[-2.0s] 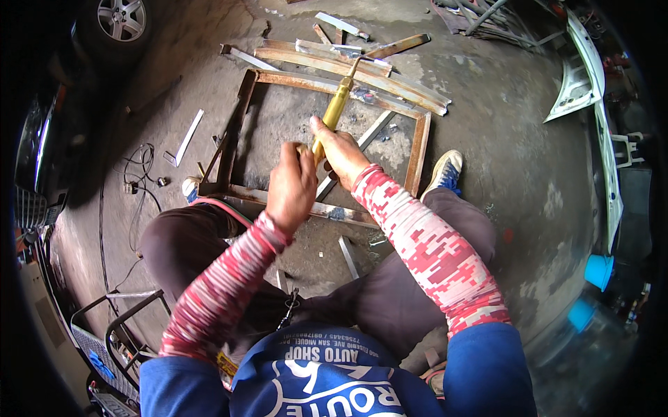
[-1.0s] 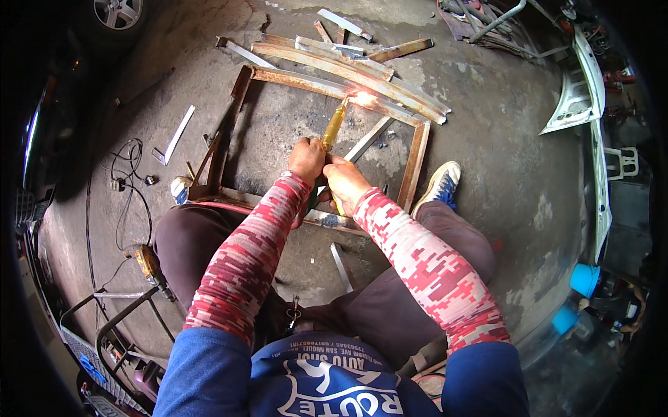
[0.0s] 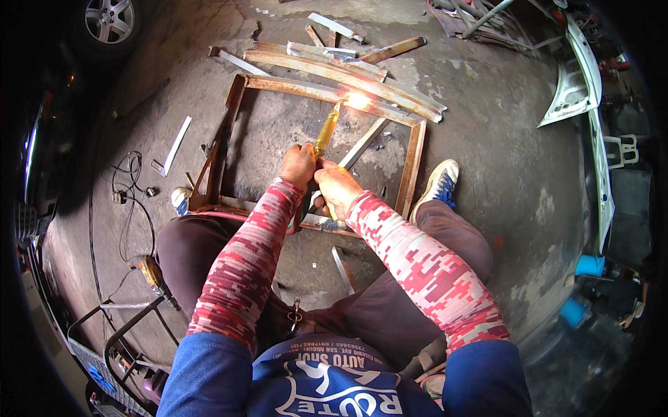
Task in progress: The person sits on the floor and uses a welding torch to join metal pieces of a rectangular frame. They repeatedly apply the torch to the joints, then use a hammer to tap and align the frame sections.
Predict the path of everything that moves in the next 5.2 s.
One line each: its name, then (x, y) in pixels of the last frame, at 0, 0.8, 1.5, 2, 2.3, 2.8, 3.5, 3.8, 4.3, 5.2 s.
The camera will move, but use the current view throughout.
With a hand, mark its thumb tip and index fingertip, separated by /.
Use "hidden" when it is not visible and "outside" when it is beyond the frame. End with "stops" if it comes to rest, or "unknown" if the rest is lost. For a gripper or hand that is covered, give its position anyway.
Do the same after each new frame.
red and green gas hoses: (221, 214) (219, 213) (218, 214) (218, 213) (218, 213) (218, 213) (219, 213) (219, 213) (216, 213) (177, 266)
left hand: (308, 147)/(312, 153) (306, 145)/(311, 154) (306, 146)/(313, 157) (307, 147)/(312, 158) (308, 148)/(313, 159) (308, 148)/(314, 159) (306, 148)/(315, 159) (309, 147)/(316, 159) (310, 149)/(317, 162) (325, 157)/(319, 156)

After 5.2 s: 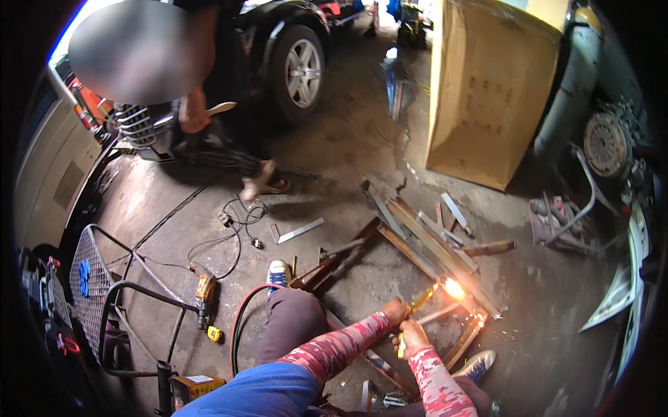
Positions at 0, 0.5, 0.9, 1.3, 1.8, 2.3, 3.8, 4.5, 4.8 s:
red and green gas hoses: (242, 306) (311, 304) stops
left hand: (405, 313)/(401, 310) (395, 302)/(397, 311) (401, 308)/(399, 310) (402, 305)/(399, 311) (401, 309)/(399, 311) (400, 304)/(397, 311) stops

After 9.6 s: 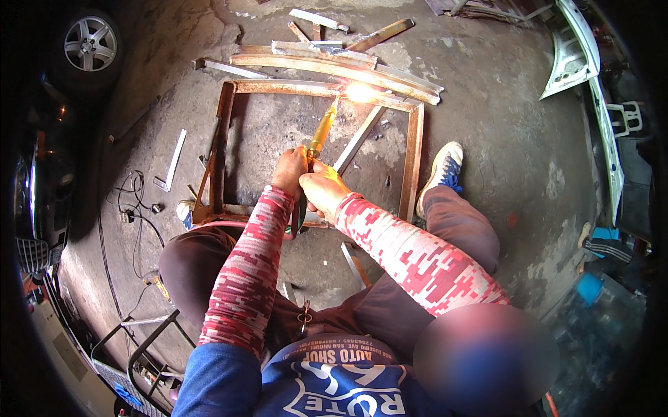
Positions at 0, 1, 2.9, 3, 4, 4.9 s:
left hand: (307, 147)/(312, 157) (306, 146)/(311, 154) (313, 159)/(313, 160) (312, 158)/(313, 159) (306, 146)/(314, 156) (302, 152)/(301, 155)

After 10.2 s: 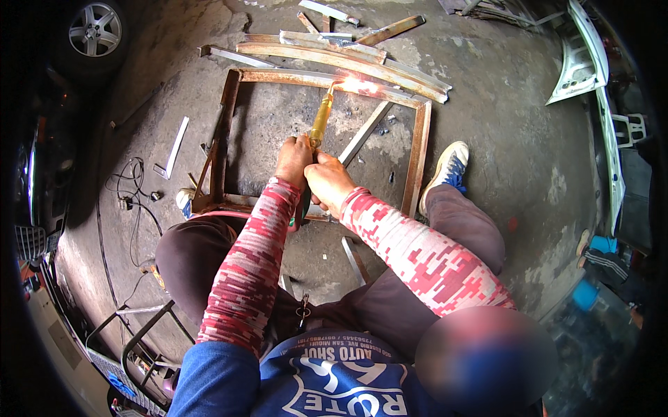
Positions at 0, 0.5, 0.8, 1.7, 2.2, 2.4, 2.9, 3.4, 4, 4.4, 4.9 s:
left hand: (305, 136)/(305, 144) (308, 138)/(311, 144) (311, 145)/(311, 148) (312, 148)/(312, 151) (313, 146)/(314, 150) (313, 148)/(312, 151) (310, 142)/(311, 149) (312, 144)/(315, 151) (311, 139)/(315, 149) (313, 140)/(315, 149) (313, 146)/(310, 148)

